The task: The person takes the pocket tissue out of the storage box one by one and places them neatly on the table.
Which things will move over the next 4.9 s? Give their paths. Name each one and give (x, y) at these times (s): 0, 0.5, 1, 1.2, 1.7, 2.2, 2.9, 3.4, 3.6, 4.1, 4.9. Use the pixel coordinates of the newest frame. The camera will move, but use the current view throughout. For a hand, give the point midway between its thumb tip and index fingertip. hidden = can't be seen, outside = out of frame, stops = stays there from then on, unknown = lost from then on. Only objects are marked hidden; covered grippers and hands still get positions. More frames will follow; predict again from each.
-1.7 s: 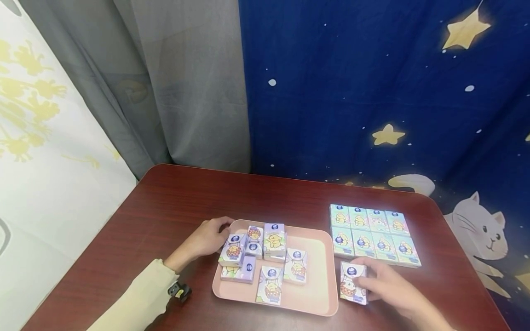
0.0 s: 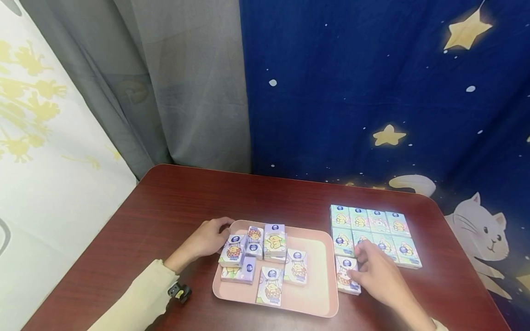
purple tissue pack with yellow cartoon figure: (275, 239) (275, 239) (275, 239) (275, 239) (275, 239) (274, 248) (280, 251) (300, 250) (311, 251) (344, 258) (374, 277)
right hand: (347, 265) (338, 253) (309, 237) (296, 234) (273, 237) (269, 247) (277, 247) (297, 245) (307, 245) (339, 252) (370, 269)

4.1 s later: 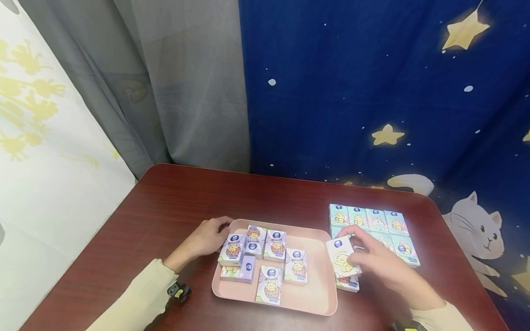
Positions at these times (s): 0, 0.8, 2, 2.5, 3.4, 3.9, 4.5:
purple tissue pack with yellow cartoon figure: (343, 257) (373, 275) (377, 280) (373, 277) stops
right hand: (338, 251) (369, 268) (376, 273) (374, 273) (360, 261) (325, 249) (295, 257)

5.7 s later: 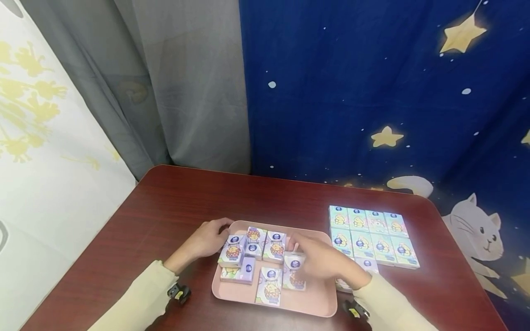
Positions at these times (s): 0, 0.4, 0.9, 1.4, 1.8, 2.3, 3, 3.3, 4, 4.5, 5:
purple cartoon pocket tissue pack: (294, 271) (303, 268) (324, 266) (352, 267) (379, 271) (399, 281) (403, 287) (406, 287) (398, 283) (393, 278) (391, 275)
right hand: (290, 265) (298, 263) (315, 260) (345, 261) (370, 264) (391, 275) (397, 281) (401, 281) (397, 279) (393, 277) (374, 253)

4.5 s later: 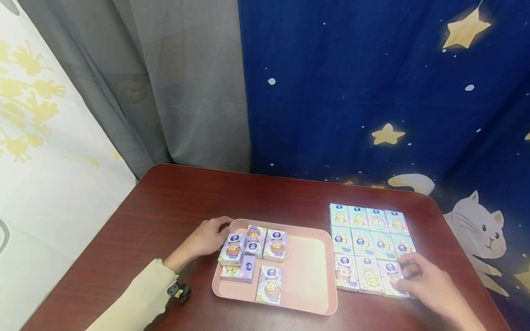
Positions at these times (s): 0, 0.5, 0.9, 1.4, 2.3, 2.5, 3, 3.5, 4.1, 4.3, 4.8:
purple cartoon pocket tissue pack: (269, 285) (269, 285) (269, 285) (269, 285) (269, 285) (269, 285) (268, 284) (273, 282) (298, 268) (307, 267) (331, 266)
right hand: (393, 275) (375, 251) (337, 244) (298, 244) (267, 282) (266, 282) (266, 283) (267, 280) (291, 265) (300, 263) (324, 260)

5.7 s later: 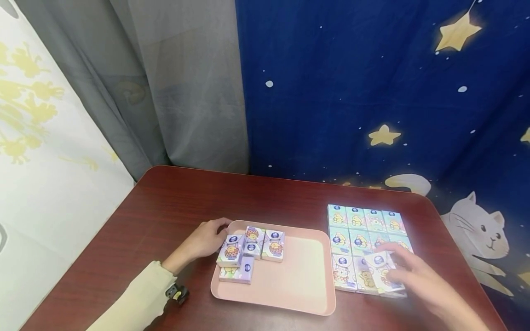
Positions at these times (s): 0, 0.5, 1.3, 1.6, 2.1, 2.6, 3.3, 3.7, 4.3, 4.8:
purple cartoon pocket tissue pack: (384, 271) (414, 277) (422, 286) (422, 286) (415, 282) stops
right hand: (374, 264) (406, 269) (416, 280) (421, 280) (414, 276) (409, 265) (343, 243) (309, 236) (276, 239) (269, 243)

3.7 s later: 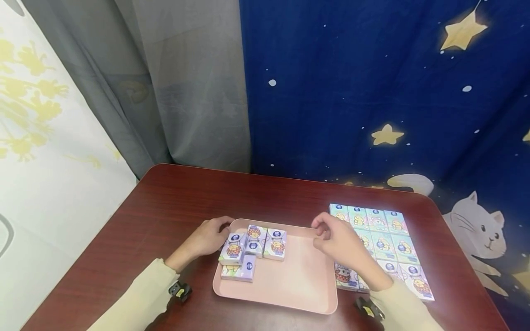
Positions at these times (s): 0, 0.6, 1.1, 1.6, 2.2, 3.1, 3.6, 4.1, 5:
purple cartoon pocket tissue pack: (275, 245) (275, 245) (274, 245) (273, 254) (271, 258) (301, 264) (329, 275) (350, 293) (354, 314)
right hand: (311, 236) (278, 238) (271, 242) (270, 247) (268, 254) (295, 259) (323, 268) (346, 287) (349, 310)

